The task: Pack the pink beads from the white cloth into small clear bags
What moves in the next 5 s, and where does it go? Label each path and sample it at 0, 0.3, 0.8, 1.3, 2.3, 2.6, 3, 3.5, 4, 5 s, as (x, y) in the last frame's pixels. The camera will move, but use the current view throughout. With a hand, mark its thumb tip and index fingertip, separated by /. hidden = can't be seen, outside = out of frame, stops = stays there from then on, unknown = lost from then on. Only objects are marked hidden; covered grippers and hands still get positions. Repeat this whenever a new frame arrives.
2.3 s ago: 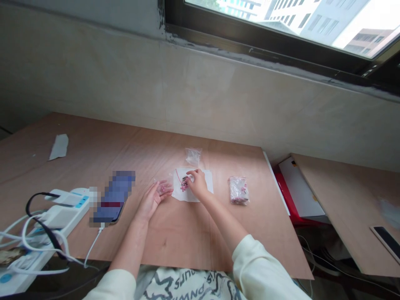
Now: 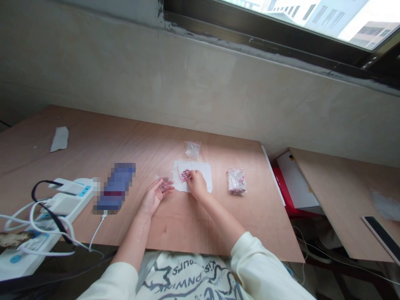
small clear plastic bag: (164, 185) (167, 180) (173, 184) (175, 177) (166, 183) (165, 185) (174, 179) (176, 181) (181, 175) (185, 174)
left hand: (163, 181)/(168, 178) (167, 177)/(172, 174) (173, 182)/(177, 179) (170, 178)/(173, 173) (165, 180)/(168, 176) (164, 183)/(168, 178) (170, 178)/(174, 173) (172, 182)/(176, 178) (178, 181)/(179, 173) (180, 169)/(179, 169)
right hand: (188, 178)/(187, 177) (191, 175)/(189, 176) (187, 177)/(186, 178) (189, 173)/(187, 172) (187, 181)/(187, 178) (190, 178)/(189, 178) (187, 172)/(186, 172) (187, 176)/(185, 177) (192, 168)/(192, 165) (193, 168)/(194, 170)

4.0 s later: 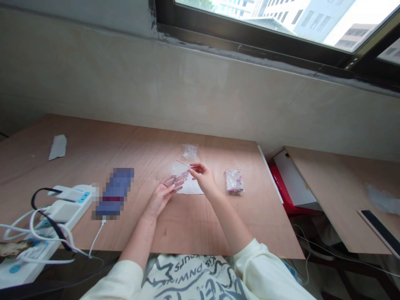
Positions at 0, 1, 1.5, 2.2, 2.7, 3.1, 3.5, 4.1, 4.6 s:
small clear plastic bag: (179, 178) (183, 176) (184, 179) (184, 180) (182, 181) (185, 184) (217, 171) (235, 177) (235, 180)
left hand: (176, 183)/(177, 175) (178, 171)/(177, 171) (182, 171)/(180, 172) (185, 171)/(185, 175) (182, 174)/(180, 177) (181, 178)/(181, 181) (176, 172)/(176, 174) (172, 184)/(172, 185) (170, 185)/(171, 187)
right hand: (189, 170)/(190, 167) (190, 170)/(191, 172) (189, 172)/(192, 173) (185, 171)/(187, 175) (188, 171)/(189, 177) (192, 176)/(194, 181) (220, 171)/(220, 174) (242, 176)/(246, 174) (189, 157)/(186, 156)

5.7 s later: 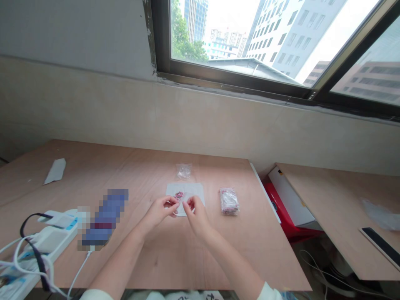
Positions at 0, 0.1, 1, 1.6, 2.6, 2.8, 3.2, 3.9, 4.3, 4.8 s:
small clear plastic bag: (181, 203) (180, 204) (176, 202) (172, 202) (163, 202) (162, 200) (161, 197) (169, 196) (165, 199) (164, 201)
left hand: (181, 205)/(180, 207) (182, 205)/(180, 208) (170, 203)/(171, 201) (175, 210)/(177, 194) (167, 208)/(168, 197) (168, 206)/(168, 196) (165, 203)/(165, 193) (170, 202)/(169, 193) (168, 204)/(167, 194) (169, 206)/(168, 196)
right hand: (186, 203)/(188, 206) (182, 203)/(183, 208) (181, 205)/(182, 210) (181, 199)/(179, 205) (178, 199)/(177, 199) (179, 195)/(177, 193) (181, 193)/(179, 194) (177, 190)/(177, 191) (182, 196)/(182, 197) (182, 195)/(182, 198)

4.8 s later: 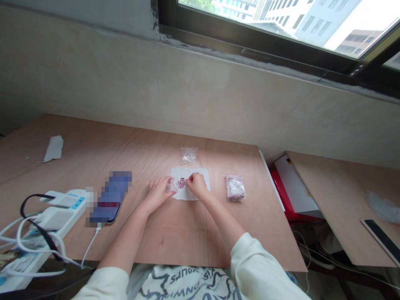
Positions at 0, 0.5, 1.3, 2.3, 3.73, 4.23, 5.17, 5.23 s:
small clear plastic bag: (169, 186) (170, 185) (173, 183) (172, 184) (175, 181) (183, 183) (185, 188) (185, 190)
left hand: (175, 190)/(173, 180) (174, 190)/(173, 179) (175, 188)/(174, 178) (174, 189)/(173, 179) (179, 183)/(176, 175) (179, 177)/(179, 179) (186, 182)/(187, 185) (186, 182)/(187, 185)
right hand: (187, 180)/(187, 182) (189, 184)/(187, 183) (190, 185)/(190, 183) (189, 180)/(186, 181) (176, 179)/(175, 180) (192, 181)/(191, 177) (193, 180)/(196, 182) (192, 180)/(193, 182)

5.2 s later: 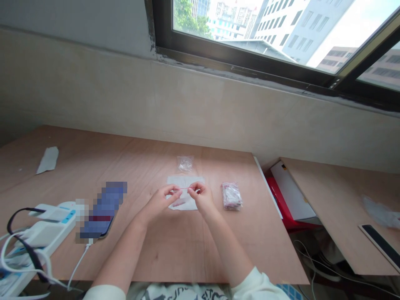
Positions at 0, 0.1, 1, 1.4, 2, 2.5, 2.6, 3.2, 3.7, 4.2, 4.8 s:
small clear plastic bag: (181, 197) (180, 199) (184, 197) (215, 187) (231, 191) stops
small clear plastic bag: hidden hidden (187, 163) (187, 163) (187, 163) (185, 162) (185, 162) (174, 196) (178, 194) (176, 201) (174, 200)
left hand: (180, 191)/(182, 194) (181, 191)/(182, 195) (179, 190)/(179, 193) (172, 187)/(172, 187) (162, 200)/(163, 201) (160, 200)/(162, 204) (160, 200)/(162, 204) (166, 189)/(168, 189) (172, 194)/(170, 195) (177, 203)/(176, 203) (174, 197)/(175, 203)
right hand: (188, 189)/(191, 191) (186, 189)/(188, 191) (190, 188)/(191, 193) (217, 183)/(217, 187) (234, 184)/(242, 182) (187, 169)/(184, 168) (188, 168)/(185, 170) (184, 197)/(184, 199) (188, 191)/(192, 190) (175, 198)/(177, 204) (176, 194)/(177, 197)

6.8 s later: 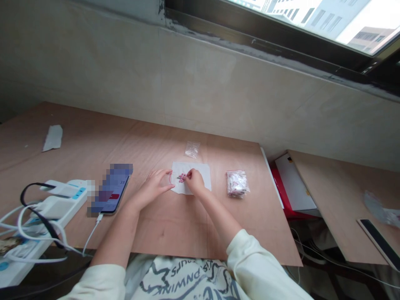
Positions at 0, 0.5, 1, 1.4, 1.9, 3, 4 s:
right hand: (185, 177)/(187, 177) (188, 178)/(188, 179) (184, 177)/(182, 176) (184, 174)/(184, 175) (186, 174)/(185, 175) (180, 173)/(179, 173) (178, 175)/(178, 177)

